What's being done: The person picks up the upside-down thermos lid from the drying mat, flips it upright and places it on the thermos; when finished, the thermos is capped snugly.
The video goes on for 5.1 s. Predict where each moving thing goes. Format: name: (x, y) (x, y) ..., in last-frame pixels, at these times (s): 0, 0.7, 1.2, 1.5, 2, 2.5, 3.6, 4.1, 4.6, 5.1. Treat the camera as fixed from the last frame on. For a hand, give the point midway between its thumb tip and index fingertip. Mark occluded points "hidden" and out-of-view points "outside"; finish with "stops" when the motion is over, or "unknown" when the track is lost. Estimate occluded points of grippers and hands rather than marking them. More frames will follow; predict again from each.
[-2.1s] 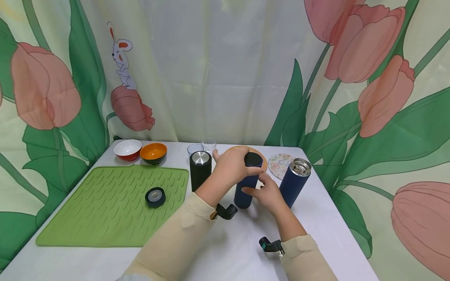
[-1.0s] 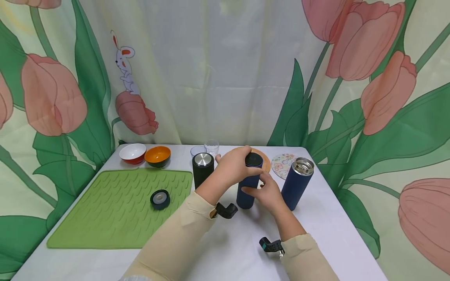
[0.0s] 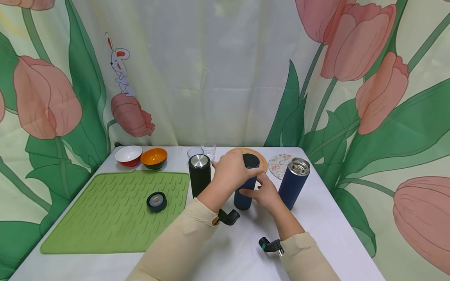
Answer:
navy thermos lid with silver top: (157, 202) (157, 202) (157, 202) (157, 202) (157, 202) (157, 202) (157, 201) (187, 208) (217, 224) (223, 223)
left hand: (256, 164) (256, 164) (251, 166) (243, 182) (222, 203) (171, 183) (159, 205) (190, 213) (219, 232) (226, 232)
right hand: (245, 182) (246, 181) (247, 184) (250, 187) (249, 210) (246, 214) (249, 217) (242, 216) (225, 223) (226, 226)

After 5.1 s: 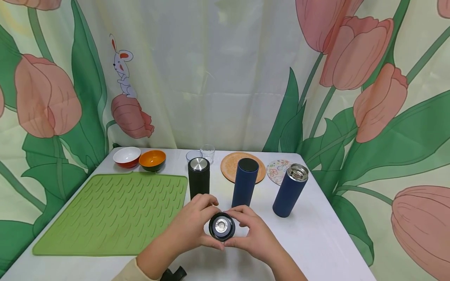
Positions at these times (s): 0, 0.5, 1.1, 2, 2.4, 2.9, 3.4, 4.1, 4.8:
navy thermos lid with silver top: (221, 226) (222, 228) (223, 223) (219, 225) (217, 216) (221, 220) (221, 225) (216, 225) (215, 227)
left hand: (223, 236) (223, 235) (224, 226) (223, 226) (220, 220) (226, 224) (228, 231) (222, 231) (222, 232)
right hand: (223, 230) (224, 231) (227, 226) (227, 226) (234, 214) (226, 223) (227, 227) (307, 190) (297, 191)

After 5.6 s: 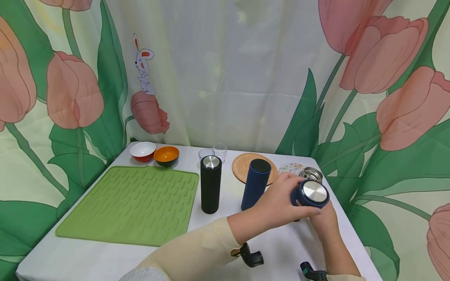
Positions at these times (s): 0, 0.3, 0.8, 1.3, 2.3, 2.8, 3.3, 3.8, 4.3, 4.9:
navy thermos lid with silver top: (313, 194) (317, 175) (317, 168) stops
left hand: (315, 196) (322, 178) (323, 173) (320, 172) (318, 175) (318, 173) (318, 174) (316, 171) (320, 173) (322, 173)

